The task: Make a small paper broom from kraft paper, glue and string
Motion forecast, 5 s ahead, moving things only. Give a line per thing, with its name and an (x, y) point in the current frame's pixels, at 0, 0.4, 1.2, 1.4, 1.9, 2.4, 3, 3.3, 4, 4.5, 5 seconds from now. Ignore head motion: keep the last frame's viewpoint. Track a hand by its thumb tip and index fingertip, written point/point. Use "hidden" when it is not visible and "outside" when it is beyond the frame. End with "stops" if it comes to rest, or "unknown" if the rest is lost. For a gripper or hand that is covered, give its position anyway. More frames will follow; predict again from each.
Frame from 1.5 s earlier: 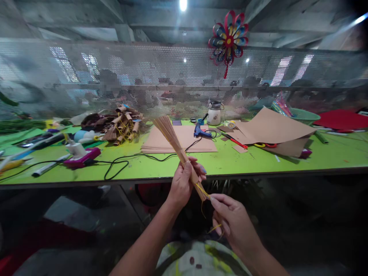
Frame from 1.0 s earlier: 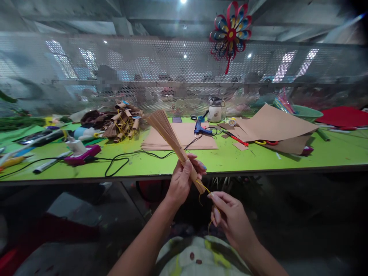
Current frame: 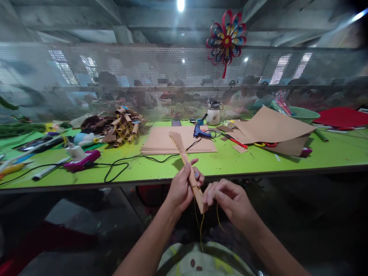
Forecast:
small kraft paper broom: (189, 169) (191, 173) (189, 174) (191, 174) (202, 183) (201, 179) (190, 176) (191, 178) (200, 177) (210, 181) (213, 186)
yellow string: (204, 207) (205, 192) (204, 197) (208, 200) (206, 177) (207, 198) (200, 202) (198, 202) (206, 191) (215, 182) (215, 178)
left hand: (191, 162)/(197, 160) (195, 164)/(200, 159) (196, 167)/(198, 165) (200, 173)/(202, 170) (212, 185)/(214, 186) (211, 177)/(210, 182) (195, 170)/(197, 170) (196, 173)/(199, 173) (206, 183)/(210, 177) (215, 183)/(220, 181) (221, 188)/(222, 186)
right hand: (217, 193)/(217, 202) (217, 196)/(221, 207) (212, 197)/(217, 210) (221, 192)/(221, 203) (209, 160)/(210, 169) (219, 166)/(218, 173) (206, 207)/(206, 216) (199, 210)/(207, 218) (217, 183)/(215, 188) (218, 171)/(220, 175) (217, 174)/(213, 175)

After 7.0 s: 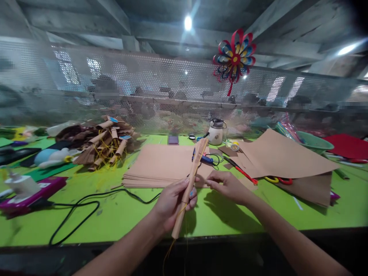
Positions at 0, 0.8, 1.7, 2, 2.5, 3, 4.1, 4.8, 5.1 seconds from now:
small kraft paper broom: (189, 188) (192, 182) (184, 169) (187, 168) (179, 164) (173, 163) (186, 173) (198, 180) (197, 181)
yellow string: (183, 208) (195, 198) (186, 206) (188, 209) (186, 211) (180, 211) hidden hidden hidden
left hand: (190, 181)/(198, 182) (193, 175)/(197, 177) (187, 167)/(188, 168) (190, 167)/(191, 169) (182, 163)/(183, 164) (174, 162)/(176, 161) (193, 175)/(194, 174) (205, 188)/(202, 195) (205, 188)/(202, 195)
right hand: (207, 182)/(207, 187) (198, 174)/(200, 184) (190, 194)/(195, 200) (192, 196)/(194, 197) (202, 191)/(202, 191) (199, 207)/(196, 205) (188, 222)/(195, 215) (200, 154)/(202, 160) (196, 154)/(198, 157)

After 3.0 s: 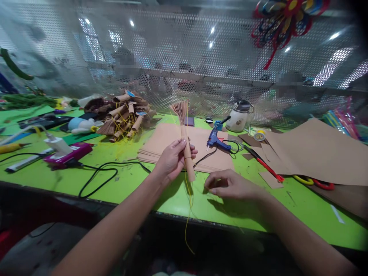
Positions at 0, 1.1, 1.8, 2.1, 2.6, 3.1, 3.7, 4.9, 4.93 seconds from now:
small kraft paper broom: (186, 143) (200, 155) (213, 165) (211, 166) (195, 161) (195, 161) (198, 162) (163, 153) (163, 153)
yellow string: (189, 192) hidden hidden hidden (189, 190) (188, 196) (189, 206) (149, 197) (149, 197)
left hand: (187, 142)/(190, 141) (207, 159)/(208, 158) (221, 175)/(215, 181) (219, 175)/(214, 181) (200, 158)/(203, 156) (200, 157)/(202, 156) (202, 159)/(206, 157) (166, 152)/(169, 150) (167, 152)/(169, 150)
right hand: (210, 193)/(207, 190) (196, 206)/(204, 199) (219, 136)/(220, 143) (214, 136)/(215, 140) (227, 128)/(225, 139) (216, 140)/(216, 139) (215, 143)/(215, 140) (238, 149)/(236, 147) (239, 148)/(236, 147)

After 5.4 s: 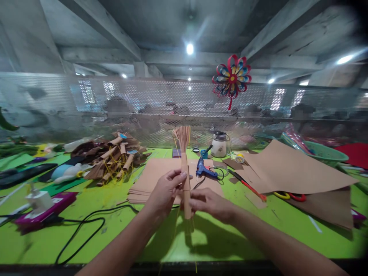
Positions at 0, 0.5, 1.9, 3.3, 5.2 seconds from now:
small kraft paper broom: (185, 172) (184, 169) (179, 172) (182, 176) (157, 175)
yellow string: (191, 222) (181, 224) (188, 243) (191, 241) (153, 214)
left hand: (187, 174)/(187, 173) (192, 171)/(194, 174) (189, 171)/(187, 177) (185, 174)/(193, 174) (157, 172)/(153, 171)
right hand: (188, 199)/(184, 207) (181, 201)/(183, 213) (180, 206)/(175, 205) (180, 203)/(186, 215) (259, 181)/(260, 182)

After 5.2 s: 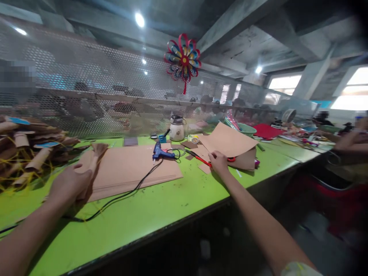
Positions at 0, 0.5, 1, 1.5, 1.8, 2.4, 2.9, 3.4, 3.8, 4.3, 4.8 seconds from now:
small kraft paper broom: (91, 169) (92, 162) (94, 154) stops
kraft paper sheet: (229, 141) (229, 141) (229, 141) (229, 141) (227, 140) (222, 132) (219, 131) (222, 129) (233, 126) (224, 125) (221, 138)
kraft paper sheet: hidden hidden hidden hidden (203, 146) (211, 134) (210, 133) (212, 131) (222, 129) (217, 129) (209, 137)

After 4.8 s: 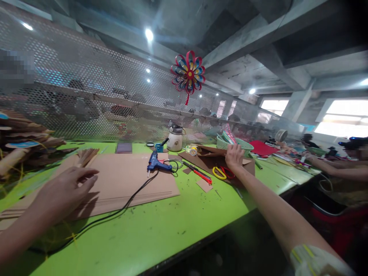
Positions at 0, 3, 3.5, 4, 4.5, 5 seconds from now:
kraft paper sheet: (221, 152) hidden (225, 159) (122, 241) (135, 236) (146, 227)
kraft paper sheet: (213, 151) (216, 161) stops

